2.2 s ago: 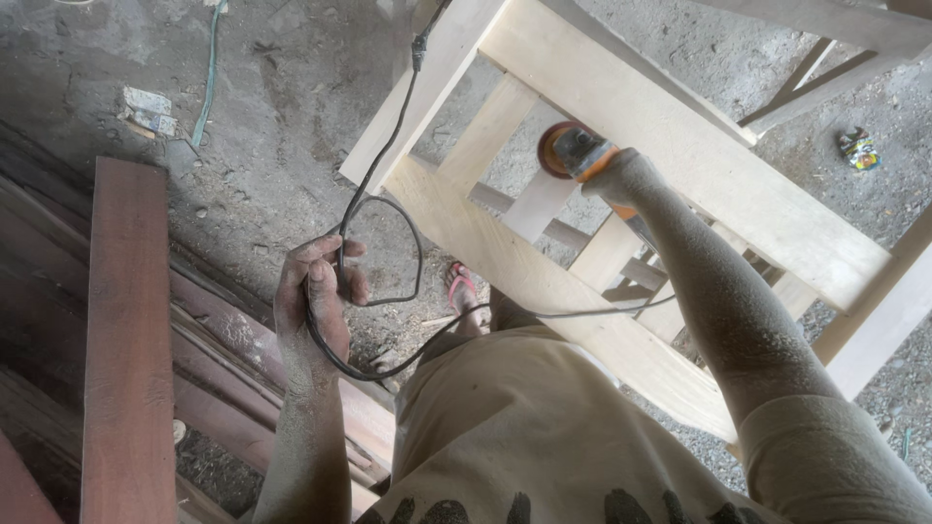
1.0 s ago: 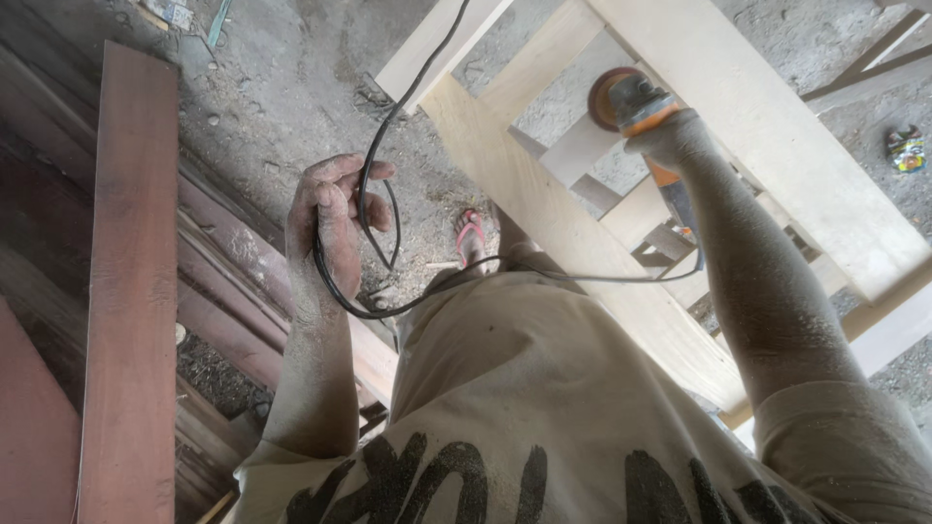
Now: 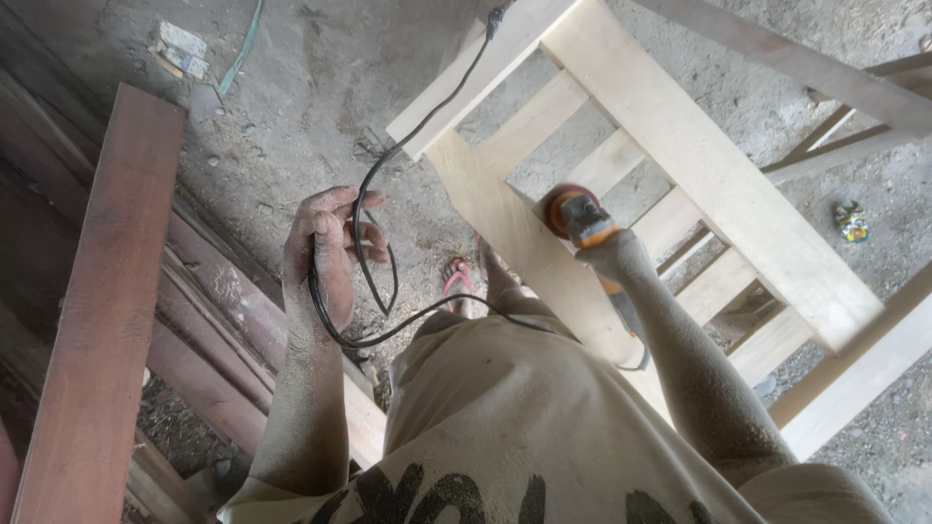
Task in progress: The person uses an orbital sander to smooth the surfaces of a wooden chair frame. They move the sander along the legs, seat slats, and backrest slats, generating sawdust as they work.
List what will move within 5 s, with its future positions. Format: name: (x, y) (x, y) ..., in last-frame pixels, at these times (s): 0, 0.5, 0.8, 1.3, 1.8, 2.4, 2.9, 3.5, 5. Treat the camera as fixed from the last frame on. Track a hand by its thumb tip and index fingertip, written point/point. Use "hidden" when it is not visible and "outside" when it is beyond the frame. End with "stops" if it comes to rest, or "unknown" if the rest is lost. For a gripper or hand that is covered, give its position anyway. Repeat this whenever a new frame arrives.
orange and gray electric sander: (599, 243) (621, 196) (622, 221) (580, 222) (581, 134) (524, 147) (548, 170) (537, 165) (561, 141)
black power cord: (342, 269) (328, 278) (315, 293) (305, 305) (286, 283) (286, 282) (291, 285) (290, 299) (289, 284)
left hand: (317, 213)/(349, 187) (300, 225)/(333, 197) (287, 247)/(325, 214) (275, 262)/(309, 225) (254, 242)/(287, 212) (260, 240)/(296, 208) (267, 240)/(302, 212) (270, 251)/(302, 224) (273, 235)/(304, 212)
right hand: (580, 258)/(601, 251) (596, 221)/(615, 209) (601, 236)/(620, 224) (567, 228)/(578, 211) (563, 155)/(577, 142) (512, 171)/(532, 155) (537, 190)/(551, 177) (517, 182)/(533, 171) (540, 165)/(558, 145)

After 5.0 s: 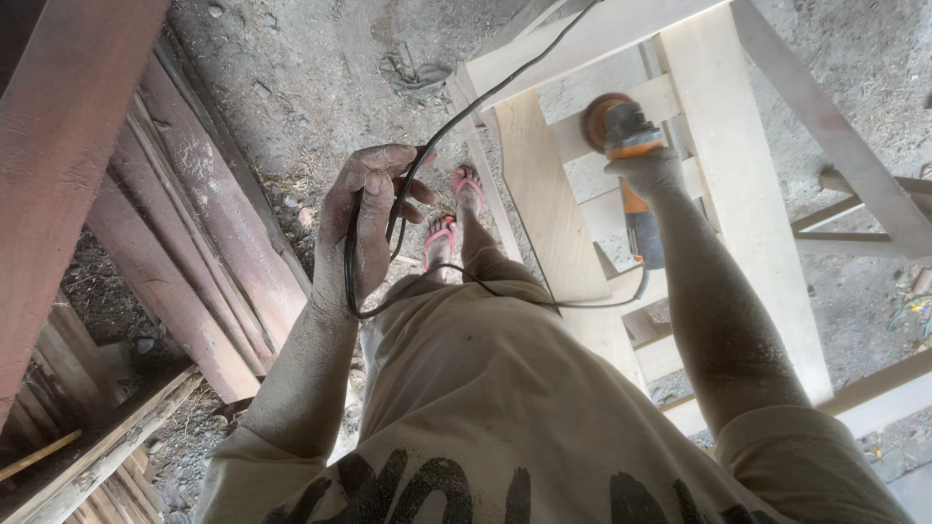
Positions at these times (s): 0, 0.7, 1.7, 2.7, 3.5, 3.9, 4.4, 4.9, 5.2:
orange and gray electric sander: (633, 157) (655, 149) (607, 173) (662, 144) (674, 145) (613, 145) (657, 156) (619, 172) (680, 305)
black power cord: (368, 233) (390, 217) (426, 213) (410, 216) (386, 234) (393, 244) (381, 254) (388, 296) (417, 346)
left hand: (376, 175)/(404, 155) (397, 154)/(424, 138) (443, 154)/(460, 142) (422, 157)/(443, 146) (395, 177)/(421, 161) (406, 188)/(430, 173) (391, 200)/(418, 186) (403, 249)/(433, 224) (444, 311)/(464, 270)
right hand: (604, 174)/(627, 159) (628, 165)/(646, 155) (594, 186)/(606, 176) (639, 163)/(656, 152) (646, 160)/(664, 144) (590, 164)/(608, 149) (628, 174)/(646, 157) (600, 193)/(616, 176) (649, 308)/(658, 295)

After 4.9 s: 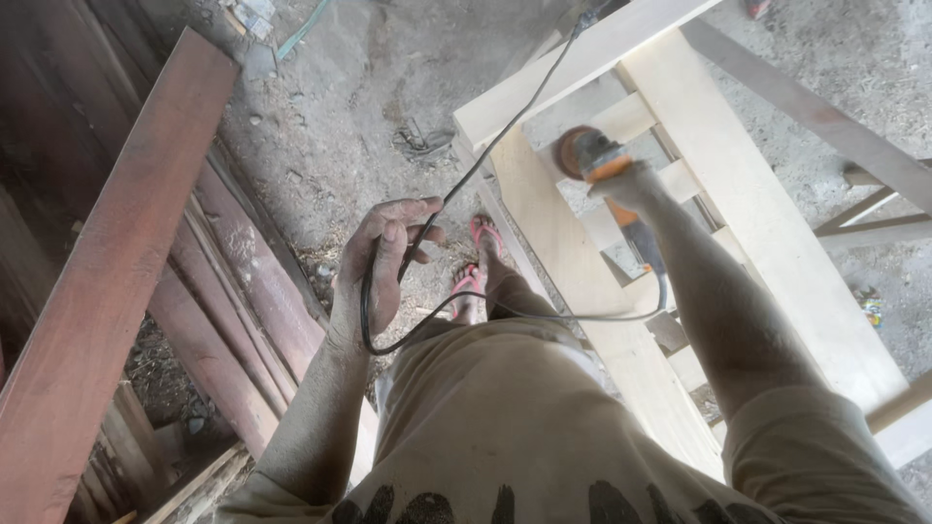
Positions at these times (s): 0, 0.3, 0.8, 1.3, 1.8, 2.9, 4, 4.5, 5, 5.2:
orange and gray electric sander: (610, 176) (701, 295) (713, 304) (671, 315) (674, 322) (741, 298) (726, 292) (727, 303) (730, 273) (696, 303)
black power cord: (383, 272) (413, 315) (553, 386) (581, 442) (582, 429) (616, 410) (616, 416) (603, 411) (594, 416) (578, 417)
left hand: (389, 221)/(419, 208) (430, 271)/(451, 245) (589, 369)/(573, 292) (623, 416)/(596, 341) (624, 402)/(604, 339) (657, 391)/(628, 332) (658, 388)/(629, 332) (642, 387)/(614, 333) (633, 391)/(605, 336) (619, 394)/(592, 336)
right hand: (596, 198)/(609, 181) (669, 304)/(677, 290) (696, 315)/(713, 312) (665, 326)/(679, 315) (657, 339)/(672, 329) (723, 318)/(734, 308) (707, 317)/(717, 299) (712, 322)/(724, 303) (714, 305)/(726, 290) (685, 329)/(697, 306)

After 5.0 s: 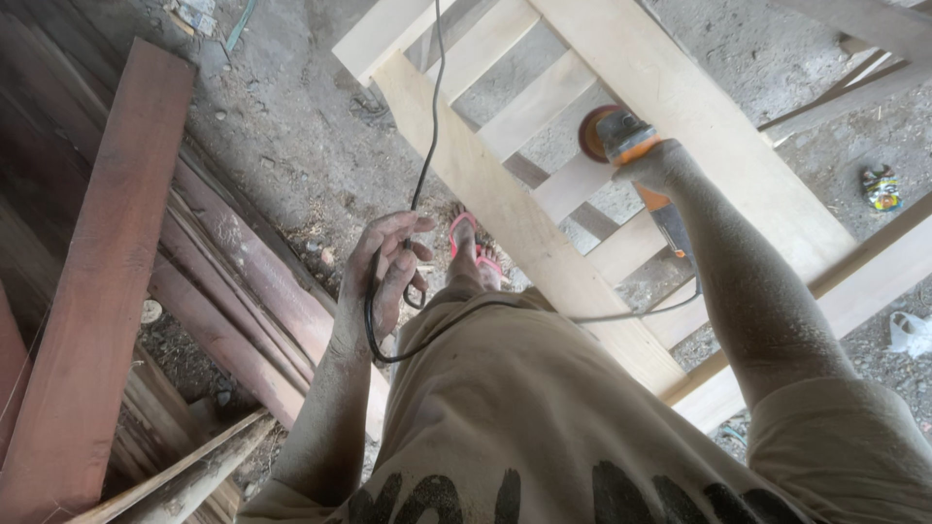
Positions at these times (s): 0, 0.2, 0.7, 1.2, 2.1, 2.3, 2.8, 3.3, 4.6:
orange and gray electric sander: (635, 156) (606, 195) (629, 166) (641, 179) (657, 193) (669, 256) (680, 261) (649, 279) (648, 308)
black power cord: (389, 284) (377, 287) (390, 306) (381, 351) (329, 458) (309, 482) (371, 484) (393, 453) (406, 431)
left hand: (406, 249)/(409, 212) (396, 255)/(399, 215) (406, 271)/(404, 229) (395, 317)/(392, 267) (353, 431)/(350, 381) (334, 460)/(344, 405) (405, 471)/(421, 400) (426, 438)/(440, 366) (439, 400)/(443, 353)
right hand: (620, 192)/(639, 176) (595, 223)/(611, 198) (607, 197)/(623, 181) (616, 202)/(630, 185) (624, 201)/(643, 190) (640, 267)/(665, 248) (644, 277)/(665, 263) (622, 291)/(642, 274) (620, 316)/(641, 305)

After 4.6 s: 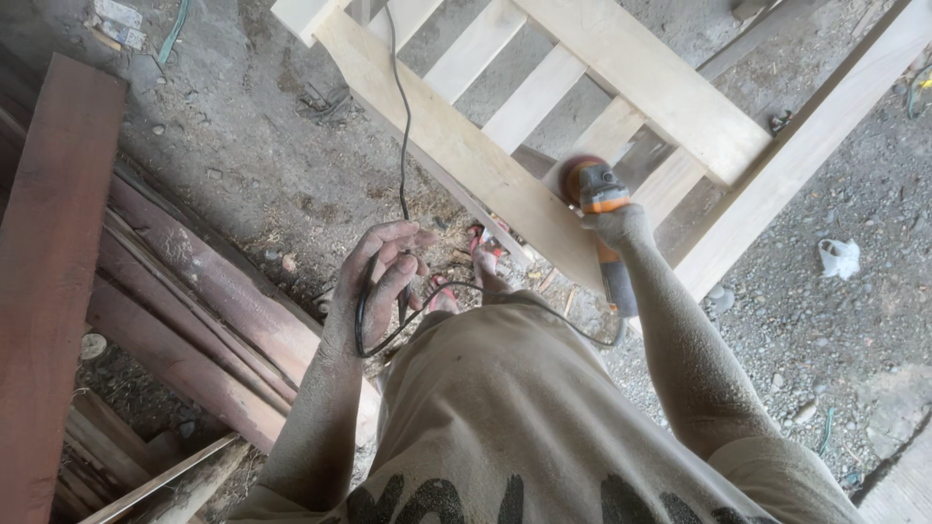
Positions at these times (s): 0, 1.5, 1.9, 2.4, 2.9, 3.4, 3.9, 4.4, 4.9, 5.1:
orange and gray electric sander: (606, 213) (623, 157) (635, 136) (617, 186) (629, 160) (608, 185) (641, 144) (628, 139) (621, 144) (602, 160)
black power cord: (382, 297) (392, 272) (378, 277) (385, 280) (386, 286) (386, 289) (387, 288) (362, 295) (385, 228) (383, 172)
left hand: (411, 251)/(410, 222) (432, 218)/(422, 191) (417, 223)/(407, 195) (413, 233)/(405, 206) (419, 237)/(409, 207) (416, 251)/(402, 220) (413, 253)/(392, 218) (378, 275)/(351, 239) (409, 219)/(381, 173) (415, 151)/(395, 96)
right hand: (581, 223)/(600, 215) (600, 179)/(618, 165) (609, 152)/(626, 135) (594, 197)/(613, 187) (602, 179)/(622, 166) (581, 201)/(602, 185) (611, 160)/(626, 148) (598, 166)/(622, 154) (592, 173)/(609, 167) (582, 180)/(594, 168)

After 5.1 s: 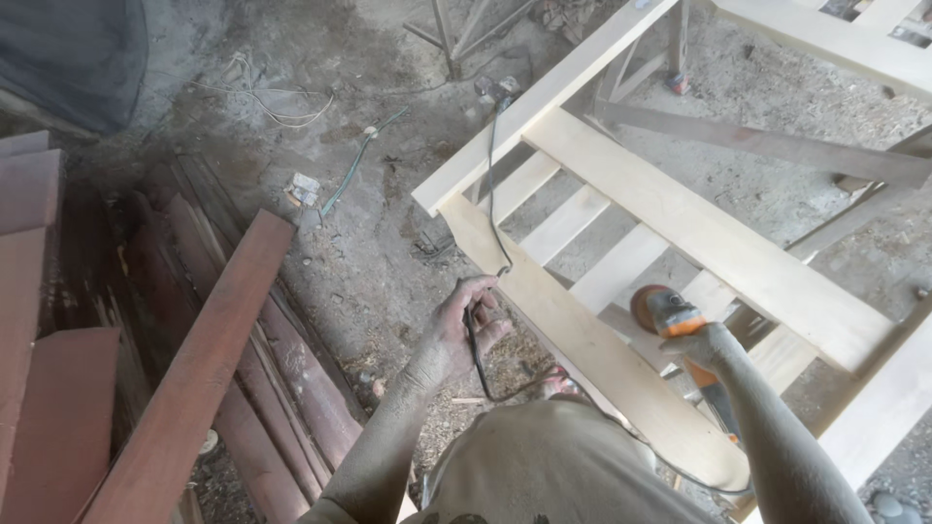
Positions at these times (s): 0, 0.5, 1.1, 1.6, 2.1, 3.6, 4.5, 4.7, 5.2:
orange and gray electric sander: (686, 333) (782, 362) (721, 323) (721, 341) (737, 333) (719, 381) (714, 378) (741, 352) (730, 365)
black power cord: (475, 332) (552, 149) (569, 168) stops
left hand: (505, 325)/(493, 282) (564, 152)/(574, 134) (653, 321)/(696, 293) (652, 321)/(701, 305) (667, 324)/(718, 303) (654, 347)/(711, 343) (645, 350)/(706, 340) (662, 338)/(719, 319) (649, 337)/(706, 324)
right hand: (666, 352)/(678, 340) (755, 357)/(774, 339) (706, 295)/(721, 305) (714, 313)/(721, 322) (735, 311)/(734, 319) (720, 352)/(719, 360) (718, 349)/(721, 358) (736, 328)/(734, 335) (728, 331)/(728, 340)

